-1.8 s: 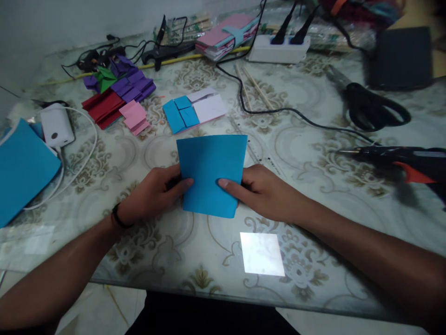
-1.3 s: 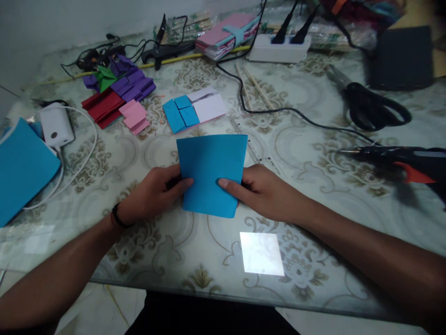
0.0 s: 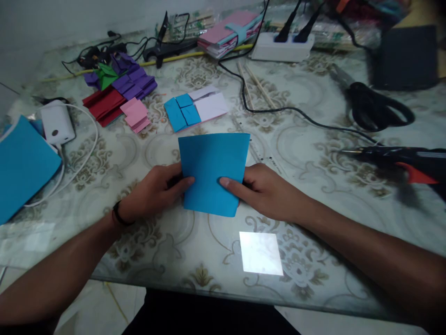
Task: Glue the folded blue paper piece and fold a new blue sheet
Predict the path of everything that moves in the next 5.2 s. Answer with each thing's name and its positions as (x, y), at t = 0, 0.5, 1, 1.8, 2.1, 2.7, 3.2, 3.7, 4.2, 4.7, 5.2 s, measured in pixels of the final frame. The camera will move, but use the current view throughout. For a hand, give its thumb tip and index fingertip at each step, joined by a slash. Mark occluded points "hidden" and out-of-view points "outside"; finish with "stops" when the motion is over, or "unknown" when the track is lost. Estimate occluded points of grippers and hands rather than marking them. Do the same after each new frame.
right hand: (216, 183)/(240, 201) (216, 183)/(240, 201) (215, 182)/(238, 202) (216, 182)/(241, 199) (216, 180)/(235, 199) (221, 172)/(243, 194) (220, 169)/(243, 189) (220, 168)/(245, 189) (221, 167)/(246, 189) (222, 167)/(247, 190) (226, 162)/(237, 190)

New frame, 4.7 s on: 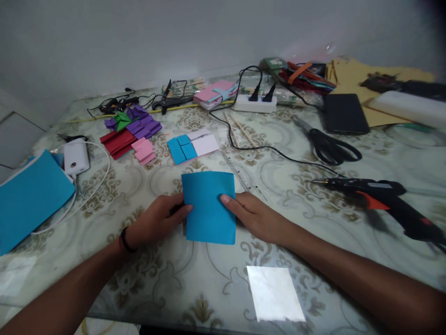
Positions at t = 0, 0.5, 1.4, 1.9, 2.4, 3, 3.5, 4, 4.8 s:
right hand: (216, 197)/(239, 216) (218, 193)/(231, 217) (219, 194)/(237, 216) (216, 199)/(241, 217) (216, 198)/(242, 218) (212, 205)/(240, 222) (212, 207)/(238, 223) (211, 209)/(239, 223) (212, 208)/(231, 225)

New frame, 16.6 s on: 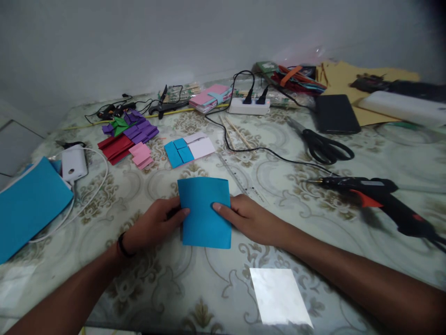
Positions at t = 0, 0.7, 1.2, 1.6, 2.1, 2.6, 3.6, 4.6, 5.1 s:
right hand: (210, 206)/(230, 223) (211, 205)/(232, 220) (211, 205)/(234, 221) (210, 204)/(232, 221) (210, 203)/(232, 220) (209, 204)/(229, 218) (211, 202)/(233, 218) (212, 202)/(230, 220) (214, 195)/(231, 216)

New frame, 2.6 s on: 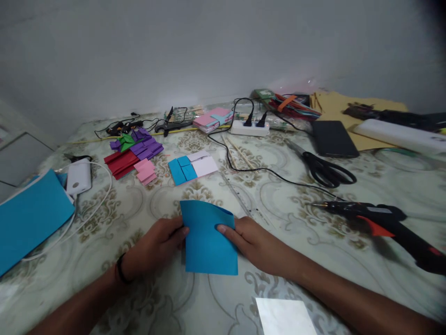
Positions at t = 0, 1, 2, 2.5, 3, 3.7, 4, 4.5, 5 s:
left hand: (190, 228)/(180, 245) (190, 229)/(180, 243) (190, 229)/(179, 243) (192, 231)/(179, 244) (192, 231)/(178, 244) (192, 231)/(178, 244) (190, 224)/(193, 214) (187, 221)/(186, 193) (188, 222)/(189, 194)
right hand: (213, 226)/(234, 242) (216, 224)/(238, 242) (216, 224)/(235, 245) (219, 217)/(236, 239) (220, 215)/(233, 237) (220, 213)/(234, 241) (219, 215)/(230, 249) stops

